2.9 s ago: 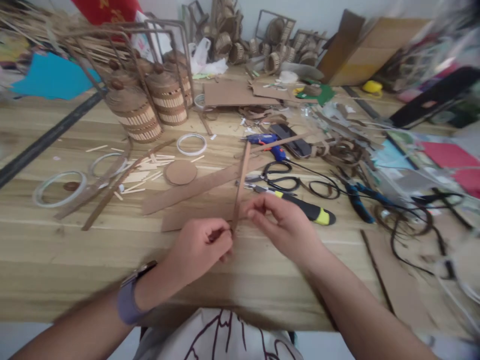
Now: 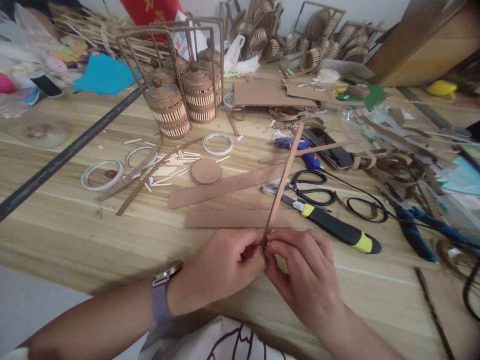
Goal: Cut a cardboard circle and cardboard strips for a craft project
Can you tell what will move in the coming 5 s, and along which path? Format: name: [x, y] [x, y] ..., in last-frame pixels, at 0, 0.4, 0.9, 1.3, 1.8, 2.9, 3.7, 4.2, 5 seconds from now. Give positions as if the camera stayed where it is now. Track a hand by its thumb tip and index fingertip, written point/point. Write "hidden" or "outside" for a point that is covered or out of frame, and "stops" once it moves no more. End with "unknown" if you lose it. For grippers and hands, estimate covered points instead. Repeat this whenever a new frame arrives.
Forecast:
narrow corrugated cardboard strip: [283, 184] [264, 200] [274, 196] [266, 195] [257, 184] [245, 177] [227, 167] [246, 181] [261, 196]
black and yellow utility knife: [335, 227] [335, 227] [335, 227] [335, 227] [329, 220] [305, 276] [309, 296] [319, 313] [309, 285]
left hand: [255, 252]/[248, 263] [256, 257]/[245, 266] [256, 255]/[246, 267] [258, 245]/[252, 264] [258, 224]/[253, 241] [252, 239]/[252, 254] [257, 239]/[254, 251] [257, 244]/[249, 257] [261, 250]/[252, 259]
right hand: [272, 245]/[265, 253] [276, 246]/[272, 257] [273, 248]/[270, 248] [277, 247]/[267, 243] [312, 213]/[311, 203] [277, 253]/[262, 238] [272, 252]/[261, 238] [277, 248]/[262, 241] [276, 260]/[259, 244]

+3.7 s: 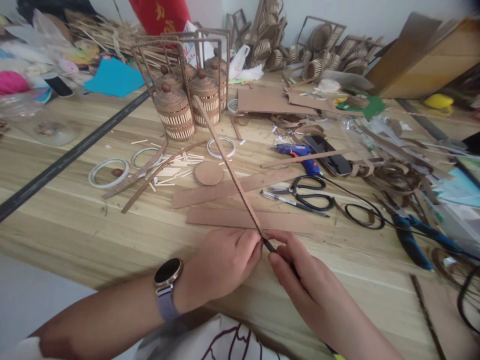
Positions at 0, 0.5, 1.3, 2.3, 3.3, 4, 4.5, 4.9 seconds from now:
narrow corrugated cardboard strip: [230, 170] [248, 184] [262, 198] [269, 197] [268, 199] [268, 198] [268, 201] [264, 198]
black and yellow utility knife: [306, 295] [316, 310] [306, 282] [314, 298] [307, 280] [336, 264] [349, 276] [349, 276]
left hand: [257, 239]/[254, 252] [257, 244]/[249, 256] [261, 250]/[252, 259] [262, 245]/[256, 261] [264, 251]/[255, 267] [264, 247]/[252, 263] [262, 252]/[252, 265] [275, 247]/[254, 257]
right hand: [271, 253]/[261, 239] [276, 248]/[262, 242] [275, 261]/[259, 244] [278, 257]/[265, 235] [276, 259]/[261, 241] [298, 242]/[292, 229] [273, 248]/[269, 238] [277, 242]/[269, 243]

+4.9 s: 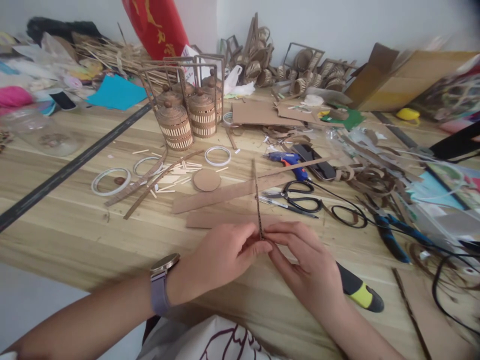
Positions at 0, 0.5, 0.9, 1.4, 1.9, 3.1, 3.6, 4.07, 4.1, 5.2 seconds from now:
narrow corrugated cardboard strip: [257, 201] [268, 199] [267, 200] [265, 203] [276, 196] [272, 209] [276, 208] [271, 211] [271, 211] [268, 215]
left hand: [269, 244]/[250, 254] [257, 240]/[254, 257] [261, 245]/[256, 262] [265, 244]/[256, 254] [253, 244]/[252, 255] [256, 247]/[254, 263] [261, 243]/[257, 261] [258, 245]/[252, 265] [258, 245]/[253, 265] [267, 247]/[261, 264]
right hand: [270, 240]/[263, 240] [267, 242]/[262, 243] [273, 242]/[268, 247] [272, 245]/[267, 248] [266, 244]/[259, 248] [273, 244]/[266, 250] [265, 246]/[262, 245] [273, 242]/[270, 243] [274, 242]/[270, 243] [272, 248]/[270, 248]

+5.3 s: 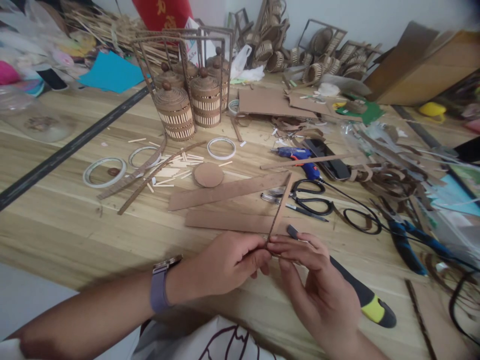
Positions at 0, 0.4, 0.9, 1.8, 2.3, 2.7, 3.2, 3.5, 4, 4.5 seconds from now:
narrow corrugated cardboard strip: [277, 220] [278, 222] [278, 222] [271, 223] [281, 222] [272, 229] [272, 231] [270, 234] [269, 232] [270, 238]
left hand: [271, 252]/[265, 274] [269, 256]/[264, 283] [273, 250]/[262, 273] [276, 257]/[268, 271] [270, 257]/[267, 280] [280, 267]/[265, 278] [268, 257]/[265, 281] [270, 261]/[266, 282] [269, 252]/[265, 274] [276, 260]/[268, 277]
right hand: [279, 257]/[276, 257] [289, 255]/[290, 259] [273, 259]/[273, 258] [277, 256]/[276, 263] [283, 255]/[279, 259] [290, 253]/[288, 260] [279, 255]/[275, 259] [288, 252]/[284, 255] [274, 253]/[270, 255] [283, 258]/[284, 262]

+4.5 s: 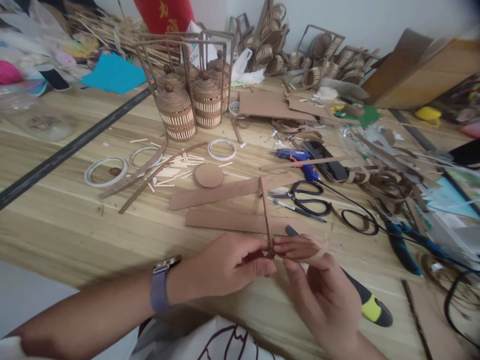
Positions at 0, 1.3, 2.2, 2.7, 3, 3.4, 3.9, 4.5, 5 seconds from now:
narrow corrugated cardboard strip: [269, 237] [271, 234] [269, 241] [269, 242] [269, 242] [272, 249] [266, 245] [271, 250] [267, 247]
left hand: [275, 259]/[267, 275] [265, 253]/[262, 277] [268, 256]/[264, 279] [276, 258]/[262, 271] [269, 256]/[264, 279] [279, 267]/[262, 284] [267, 252]/[264, 273] [270, 263]/[264, 286] [273, 253]/[266, 276]
right hand: [282, 257]/[283, 260] [278, 255]/[274, 259] [279, 255]/[276, 258] [275, 261]/[275, 264] [278, 254]/[274, 256] [291, 250]/[284, 254] [276, 254]/[270, 256] [290, 250]/[284, 250] [279, 253]/[274, 256]

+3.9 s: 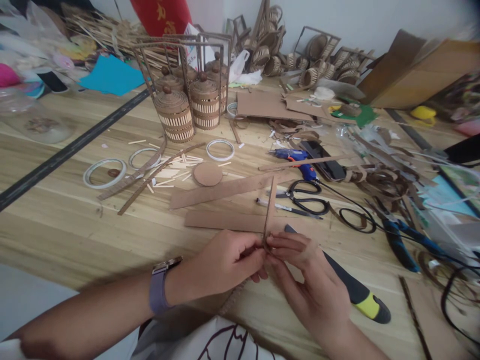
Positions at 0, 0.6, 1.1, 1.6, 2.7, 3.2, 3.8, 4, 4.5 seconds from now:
narrow corrugated cardboard strip: [265, 244] [270, 249] [266, 246] [268, 251] [267, 251] [269, 253] [266, 247] [266, 251] [271, 255]
left hand: [266, 251]/[263, 272] [269, 262]/[263, 285] [272, 252]/[265, 275] [277, 261]/[263, 275] [279, 262]/[261, 275] [268, 261]/[263, 287] [272, 256]/[263, 274] [267, 259]/[261, 281] [275, 270]/[262, 280]
right hand: [274, 253]/[269, 255] [288, 249]/[282, 249] [278, 251]/[272, 254] [281, 254]/[278, 255] [281, 264]/[279, 270] [281, 250]/[277, 253] [274, 258]/[274, 258] [279, 255]/[274, 255] [290, 251]/[286, 254]

